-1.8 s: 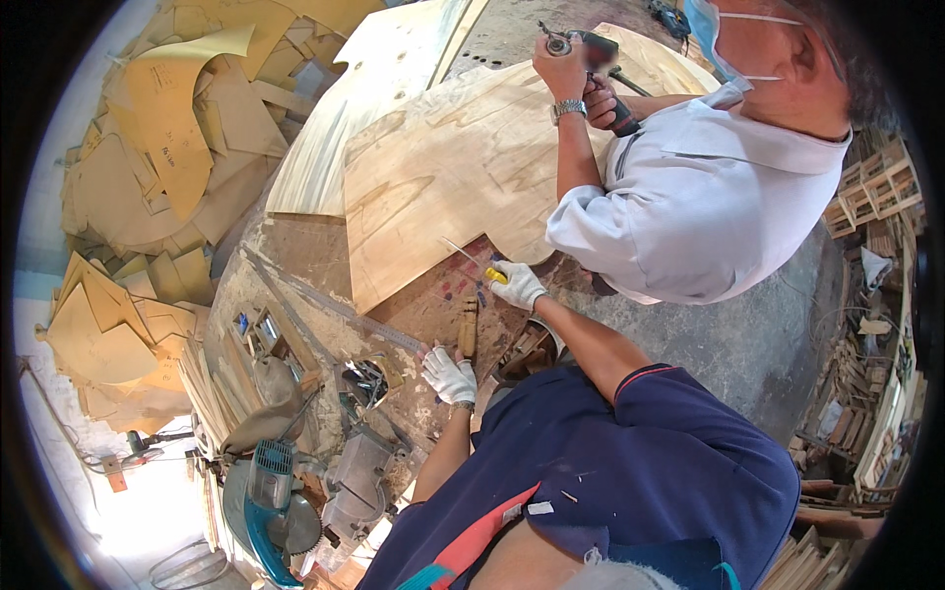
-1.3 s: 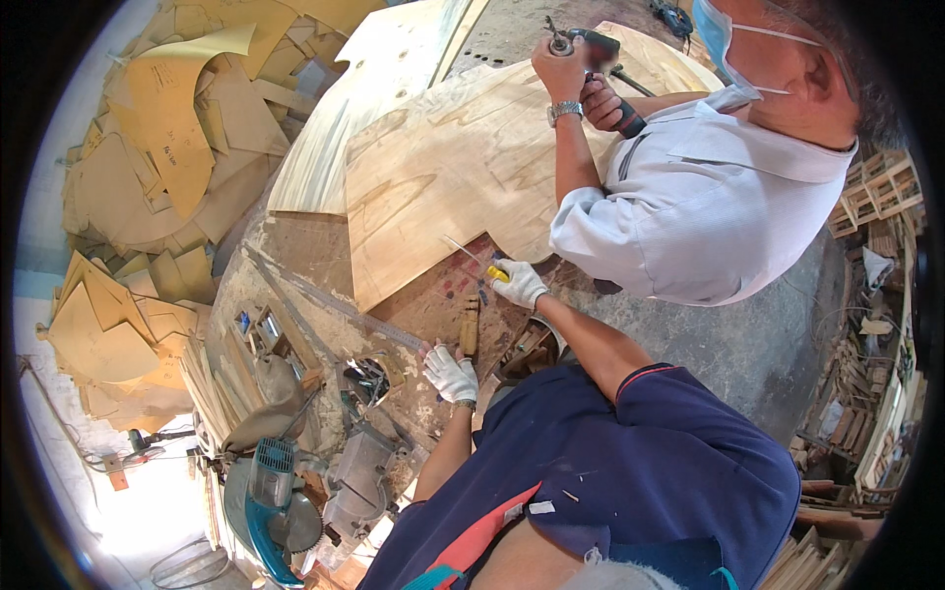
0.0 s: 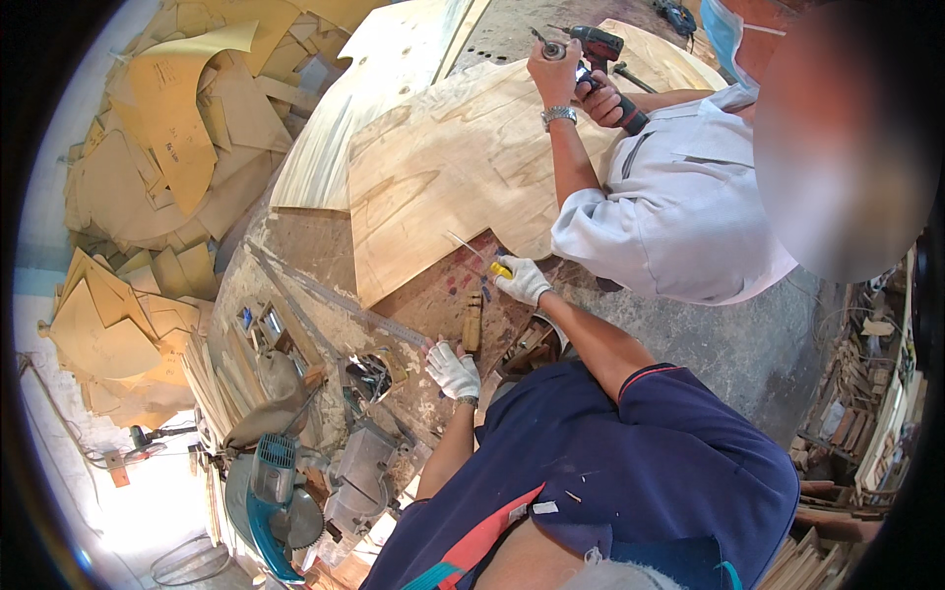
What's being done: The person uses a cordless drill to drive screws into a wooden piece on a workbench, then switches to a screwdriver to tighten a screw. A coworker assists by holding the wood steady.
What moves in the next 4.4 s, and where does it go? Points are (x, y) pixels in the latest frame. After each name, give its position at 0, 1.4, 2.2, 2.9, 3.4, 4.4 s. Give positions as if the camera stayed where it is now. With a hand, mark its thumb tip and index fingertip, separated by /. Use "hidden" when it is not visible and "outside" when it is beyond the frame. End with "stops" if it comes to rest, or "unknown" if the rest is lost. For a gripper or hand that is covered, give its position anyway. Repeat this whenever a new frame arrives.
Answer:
yellow-handled screwdriver: (493, 265) (403, 338) stops
red and black cordless drill with twist bit: (588, 77) (588, 77) (588, 77) (572, 70) (538, 79) (473, 120)
left hand: (460, 348)/(439, 337) (466, 346)/(436, 337) (553, 100)/(536, 93) (544, 80)/(535, 59) (514, 99)/(509, 71) (433, 146)/(435, 132)
right hand: (495, 277)/(498, 264) (451, 326)/(447, 302) (625, 328)/(624, 320) (658, 382)/(656, 381) (649, 354)/(648, 350) (544, 115)/(547, 124)

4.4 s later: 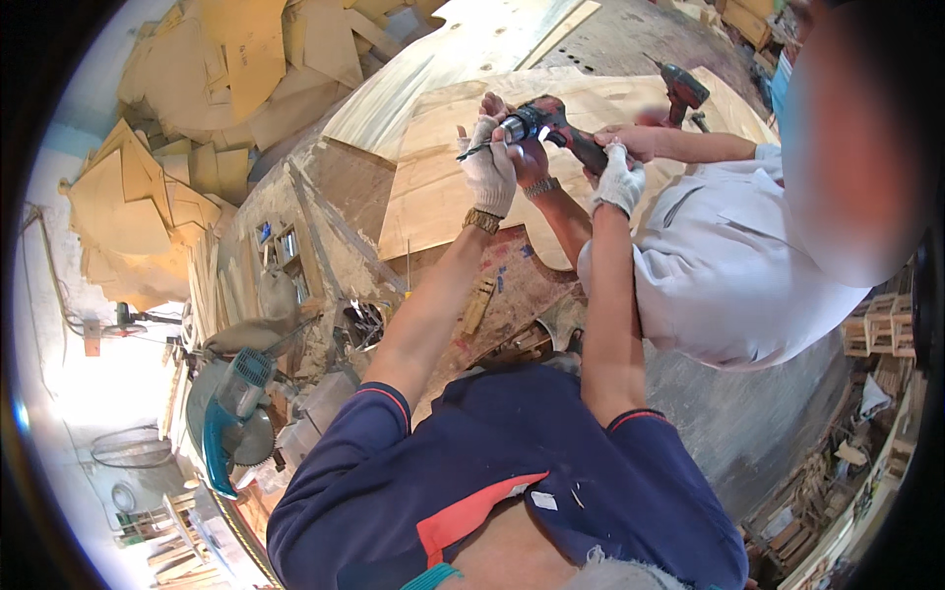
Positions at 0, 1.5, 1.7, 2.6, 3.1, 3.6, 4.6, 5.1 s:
red and black cordless drill with twist bit: (543, 118) (427, 323) (431, 320) (526, 379) (519, 392) (506, 400) (480, 333) (447, 298)
left hand: (497, 129)/(504, 117) (380, 280)/(394, 271) (365, 282)/(385, 258) (523, 326)/(513, 321) (516, 359)/(510, 336) (502, 357)/(494, 343) (468, 273)/(474, 257) (413, 239)/(452, 231)
right hand: (611, 137)/(612, 145) (499, 376)/(479, 337) (494, 368)/(489, 314) (537, 337)/(529, 308) (542, 350)/(542, 333) (541, 358)/(538, 349) (511, 345)/(512, 305) (469, 317)/(480, 263)

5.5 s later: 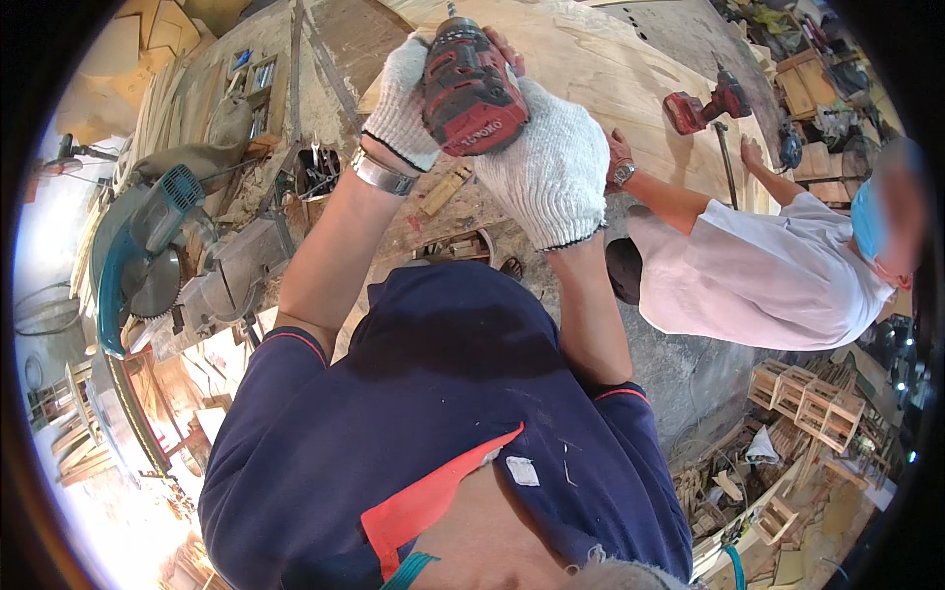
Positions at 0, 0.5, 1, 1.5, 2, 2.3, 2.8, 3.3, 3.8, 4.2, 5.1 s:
red and black cordless drill with twist bit: (470, 88) (458, 58) (471, 62) (509, 189) (481, 224) (489, 227) (512, 236) (492, 197) (500, 206) (516, 213) (543, 211)
left hand: (382, 26)/(486, 36) (421, 9)/(470, 4) outside (485, 121)/(509, 122) (470, 199)/(501, 158) (501, 192)/(506, 178) (493, 211)/(522, 185) (496, 109)/(507, 111) (495, 97)/(521, 118) (479, 92)/(530, 113) (440, 114)/(498, 120)
right hand: (473, 131)/(510, 94) (484, 96)/(510, 44) (482, 99)/(504, 68) (511, 181)/(521, 155) (493, 206)/(503, 173) (514, 206)/(523, 186) (488, 219)/(515, 190) (492, 217)/(508, 182) (496, 225)/(514, 190) (513, 217)/(520, 190) (492, 233)/(502, 208)

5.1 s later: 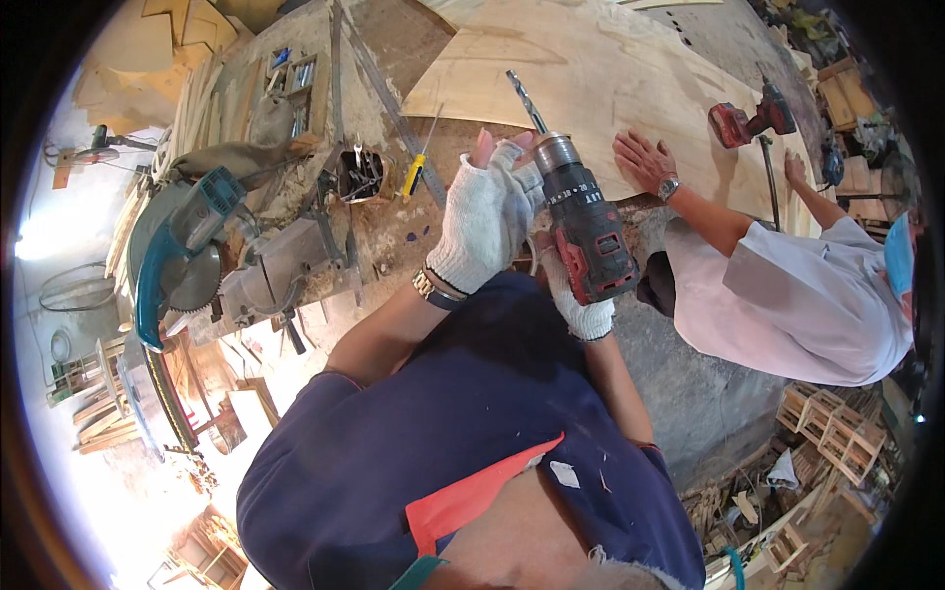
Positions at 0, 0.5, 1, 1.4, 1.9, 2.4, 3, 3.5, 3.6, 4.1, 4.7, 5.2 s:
red and black cordless drill with twist bit: (585, 229) (580, 241) (584, 234) (559, 232) (536, 250) (526, 252) (528, 264) (533, 294) (532, 296) (539, 283) (576, 256) (560, 267)
left hand: (483, 130)/(542, 136) (542, 171)/(568, 161) (551, 185)/(558, 175) (521, 172)/(535, 165) (540, 180)/(538, 156) (538, 179)/(546, 161) (546, 201)/(549, 187) (570, 254)/(574, 234) (572, 254)/(574, 236) (570, 233)/(571, 221) (575, 187)/(565, 172) (569, 195)/(567, 199)
right hand: (534, 248)/(544, 224) (531, 274)/(539, 249) (535, 264)/(536, 245) (511, 277)/(528, 235) (571, 267)/(548, 225) (557, 266)/(550, 236) (545, 293)/(537, 261) (534, 328)/(559, 282) (534, 328)/(561, 293) (546, 303)/(567, 270) (533, 267)/(541, 243) (550, 262)/(554, 246)

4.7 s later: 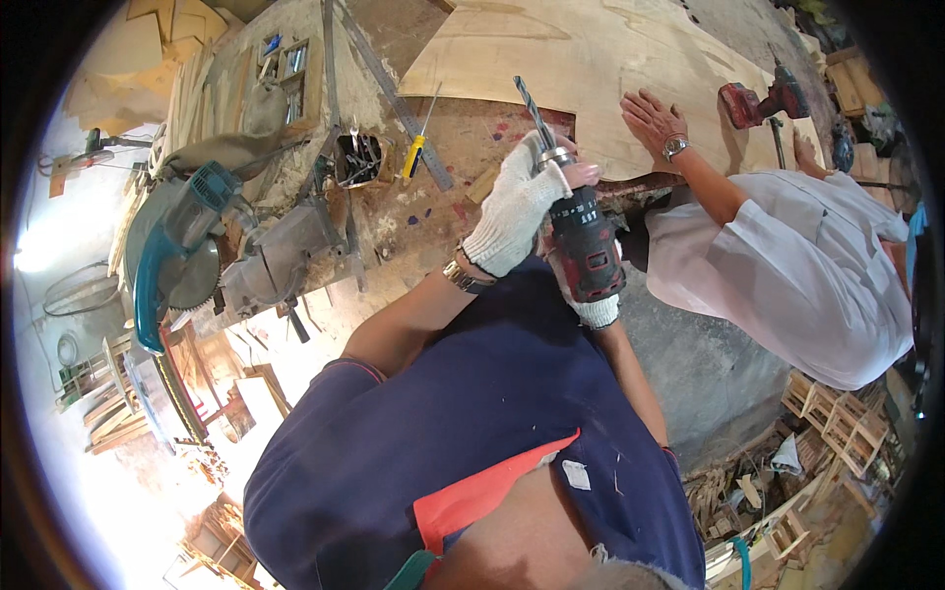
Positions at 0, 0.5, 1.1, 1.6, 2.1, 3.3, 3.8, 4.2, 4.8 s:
red and black cordless drill with twist bit: (583, 240) (568, 252) (571, 257) (573, 277) (540, 290) (330, 480) (295, 439) (272, 391) (315, 420)
left hand: (582, 170)/(571, 153) (577, 178)/(574, 182) (564, 175)/(568, 157) (556, 214)/(547, 217) (467, 240)/(483, 246) (301, 461)/(305, 457) (260, 433)/(269, 421) (199, 367)/(203, 356) (197, 227)/(206, 227)
right hand: (539, 250)/(547, 226) (557, 246)/(560, 230) (545, 273)/(559, 245) (572, 274)/(579, 254) (597, 256)/(605, 235) (341, 491)/(330, 475) (297, 448)/(298, 441) (271, 403)/(275, 386) (301, 415)/(314, 416)

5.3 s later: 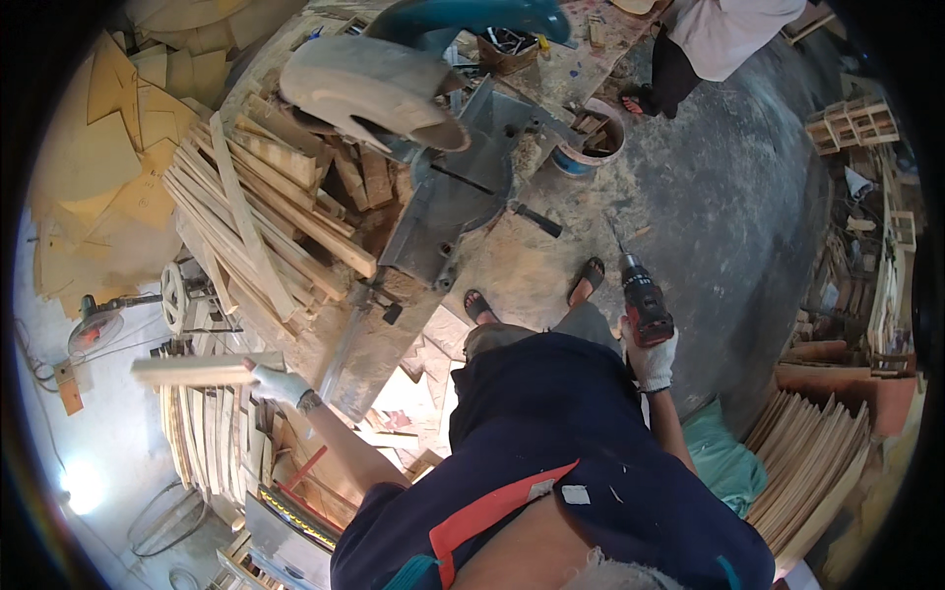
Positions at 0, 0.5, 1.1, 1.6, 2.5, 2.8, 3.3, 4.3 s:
red and black cordless drill with twist bit: (645, 305) (719, 246) (742, 213) (738, 127) (707, 70) stops
short pale wooden strip: (204, 370) (544, 169) (612, 96) (594, 79) stops
left hand: (243, 355)/(253, 369) (557, 294)/(526, 270) (595, 132)/(575, 108) (567, 92)/(556, 65) (581, 67)/(556, 50) stops
right hand: (620, 320)/(634, 308) (700, 260)/(712, 248) (725, 221)/(735, 218) (732, 138)/(735, 132) (720, 82)/(710, 75) (719, 84)/(711, 79) (716, 86)/(712, 83) (711, 83)/(704, 79)

